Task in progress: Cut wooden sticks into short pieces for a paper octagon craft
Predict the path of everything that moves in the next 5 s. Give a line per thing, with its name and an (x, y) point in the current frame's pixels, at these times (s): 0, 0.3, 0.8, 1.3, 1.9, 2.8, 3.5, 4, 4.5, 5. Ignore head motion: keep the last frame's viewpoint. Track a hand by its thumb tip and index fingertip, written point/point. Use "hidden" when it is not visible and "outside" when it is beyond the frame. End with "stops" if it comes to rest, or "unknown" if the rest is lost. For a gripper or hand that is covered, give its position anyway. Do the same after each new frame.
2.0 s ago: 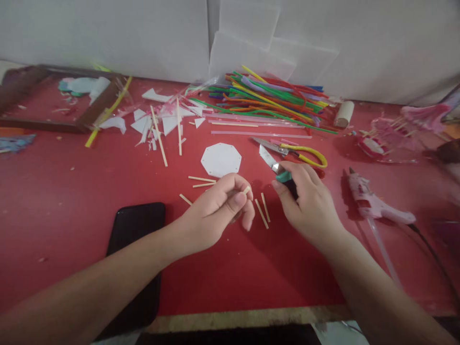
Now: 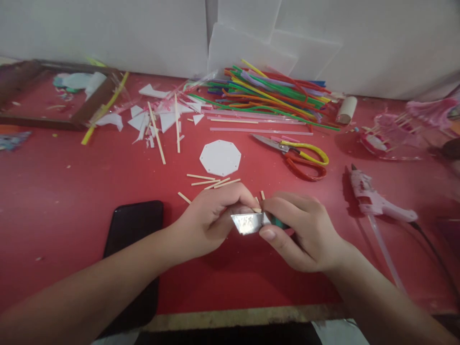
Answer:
green and black utility knife: (275, 221) (274, 223) (321, 189) (292, 184) (309, 203) stops
short wooden stick: (257, 210) (257, 212) (254, 211) (249, 199) (261, 219) (282, 183) (268, 185) (252, 196) (249, 195) (248, 196)
short wooden stick: (217, 183) (217, 183) (217, 183) (217, 183) (217, 183) hidden (239, 184) (246, 195) stops
left hand: (244, 215)/(254, 218) (250, 212)/(254, 220) (254, 209)/(253, 222) (250, 200)/(253, 198) (261, 216)/(252, 225) (224, 186)/(224, 185) (240, 182)/(241, 181) (235, 197)/(244, 197) (235, 200)/(244, 199) (237, 200)/(243, 201)
right hand: (258, 231)/(270, 229) (259, 231)/(271, 231) (310, 188)/(302, 192) (278, 184)/(278, 177) (262, 221)/(266, 226) (297, 170)/(290, 165) (277, 178)/(275, 169) (257, 198)/(253, 185) (252, 201)/(250, 201) (248, 201)/(244, 202)

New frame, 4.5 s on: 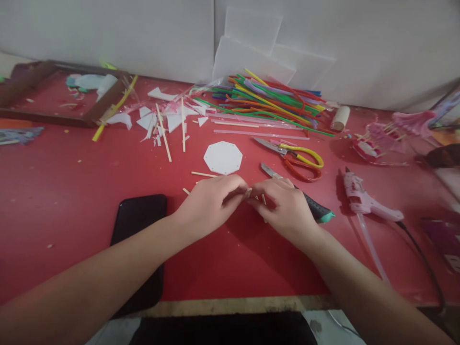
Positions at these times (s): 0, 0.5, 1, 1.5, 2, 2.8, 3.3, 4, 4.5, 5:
green and black utility knife: (305, 198) (305, 198) (305, 198) (305, 198) (305, 198) (305, 198) (305, 198) (305, 198) (305, 198) (291, 187)
short wooden stick: (249, 192) (248, 192) (248, 192) (248, 193) (256, 207) (251, 207) stops
short wooden stick: (247, 192) (246, 193) (246, 193) (247, 193) (252, 206) (244, 190) (260, 187) (264, 186) (248, 196) (235, 173)
left hand: (237, 195)/(245, 195) (238, 195)/(244, 197) (239, 194)/(244, 196) (249, 199)/(245, 196) (262, 207)/(250, 203) (251, 186)/(242, 186) (214, 187)/(209, 161) (168, 212)/(176, 181) (247, 209)/(237, 188) (242, 180)/(241, 188)
right hand: (252, 198)/(250, 198) (248, 197)/(245, 199) (249, 198)/(244, 201) (251, 200)/(247, 206) (251, 210)/(251, 219) (260, 202)/(263, 206) (264, 198)/(267, 205) (267, 197)/(270, 204) (258, 204)/(249, 202) (276, 187)/(283, 181)

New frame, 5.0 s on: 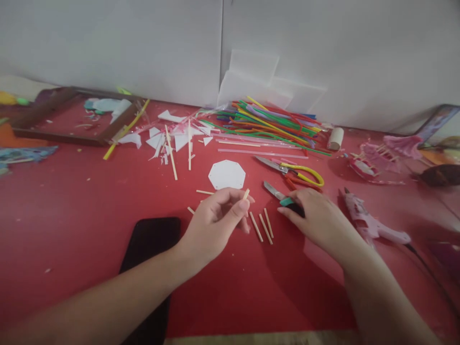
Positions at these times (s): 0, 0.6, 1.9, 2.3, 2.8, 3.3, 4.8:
green and black utility knife: (296, 206) (274, 227) (274, 254) (278, 240) (272, 245) (271, 257) (290, 208)
short wooden stick: (245, 196) (254, 216) (255, 249) (254, 244) (253, 237) (251, 251) (244, 226)
left hand: (251, 201)/(249, 209) (257, 223)/(259, 236) (275, 271)/(243, 275) (277, 264)/(240, 261) (283, 273)/(246, 258) (276, 276)/(241, 272) (260, 229)/(229, 244)
right hand: (281, 205)/(288, 200) (267, 233)/(263, 227) (268, 264)/(269, 262) (268, 249)/(267, 241) (262, 257)/(266, 252) (265, 268)/(264, 265) (278, 209)/(278, 208)

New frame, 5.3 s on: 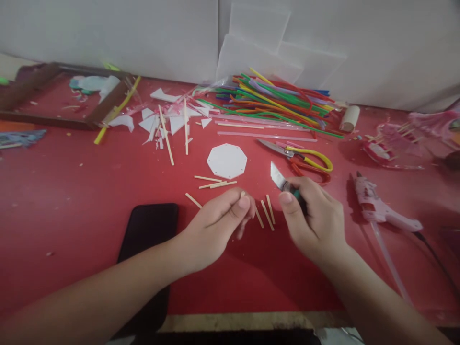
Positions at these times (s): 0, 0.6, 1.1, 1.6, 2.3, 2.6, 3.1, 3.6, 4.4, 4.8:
green and black utility knife: (295, 195) (298, 194) (278, 220) (278, 225) (276, 235) (273, 254) (276, 252) (285, 236) (279, 229) (279, 230)
short wooden stick: (243, 196) (262, 199) (250, 201) (259, 213) (254, 227) (251, 248) (255, 231) (258, 214) (259, 218) (260, 219)
left hand: (253, 198)/(254, 221) (258, 205)/(265, 208) (253, 210)/(255, 217) (253, 225)/(257, 232) (288, 262)/(245, 246) (273, 268)/(232, 258) (271, 263)/(228, 260) (288, 284)/(260, 230) (256, 228)/(260, 242) (251, 232)/(254, 243)
right hand: (281, 194)/(281, 194) (285, 195)/(284, 195) (263, 228)/(265, 220) (263, 234)/(268, 229) (263, 247)/(268, 243) (264, 262)/(271, 266) (269, 258)/(271, 261) (268, 245)/(268, 237) (263, 238)/(269, 234) (263, 240)/(270, 237)

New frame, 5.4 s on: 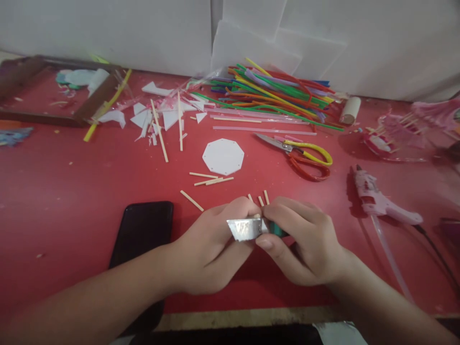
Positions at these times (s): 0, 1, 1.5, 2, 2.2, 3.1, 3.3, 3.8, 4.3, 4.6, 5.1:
green and black utility knife: (275, 228) (294, 186) (295, 187) (301, 191) stops
short wooden stick: (257, 217) (242, 225) (251, 217) (245, 210) (247, 209) (260, 201) (263, 197) (258, 201) (257, 201) (258, 198) (255, 208)
short wooden stick: (220, 180) (220, 180) (220, 180) (220, 180) (220, 180) (220, 180) (220, 180) (227, 187) (231, 190) (233, 191) (246, 209)
left hand: (254, 232)/(256, 239) (241, 232)/(225, 235) (252, 217)/(251, 222) (258, 199)/(246, 197) (258, 203)/(241, 194) (233, 190)/(236, 191) (219, 187)/(222, 181) (219, 189)/(223, 190) (222, 190)/(225, 194) (225, 189)/(230, 193) (257, 197)/(252, 198)
right hand: (260, 238)/(266, 234) (282, 182)/(285, 179) (281, 186)/(282, 178) (246, 234)/(252, 189) (244, 227)/(251, 193) (252, 218)/(263, 184) (253, 215)/(267, 178) (249, 222)/(262, 183) (249, 220)/(261, 182) (249, 218)/(262, 180) (247, 234)/(255, 186)

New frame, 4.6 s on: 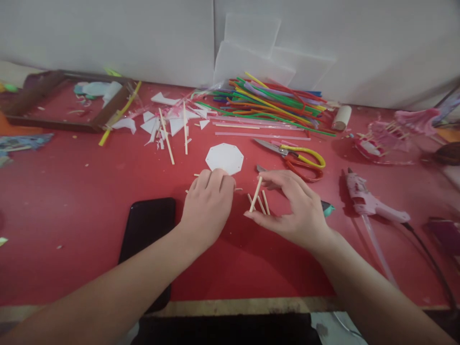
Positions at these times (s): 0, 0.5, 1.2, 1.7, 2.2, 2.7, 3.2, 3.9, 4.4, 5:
short wooden stick: (256, 195) (251, 200) (248, 201) (247, 200) (247, 200) (246, 199) (246, 200) (245, 200) (251, 194) (239, 210)
short wooden stick: (234, 189) (244, 198) (242, 199) (241, 197) (240, 197) (240, 196) (239, 196) (238, 197) (230, 184) (224, 177)
left hand: (227, 188)/(231, 192) (254, 193)/(250, 195) (252, 195)/(244, 198) (252, 194)/(243, 197) (250, 196)/(240, 197) (251, 196)/(240, 196) (252, 195)/(239, 197) (252, 196)/(239, 197) (240, 182)/(237, 184) (238, 183)/(231, 187)
right hand: (248, 213)/(259, 178) (246, 226)/(252, 183) (245, 230)/(249, 184) (244, 228)/(248, 180) (246, 232)/(250, 178) (246, 233)/(250, 177) (246, 234)/(249, 178) (245, 233)/(247, 177) (253, 216)/(249, 181) (277, 190)/(283, 182)

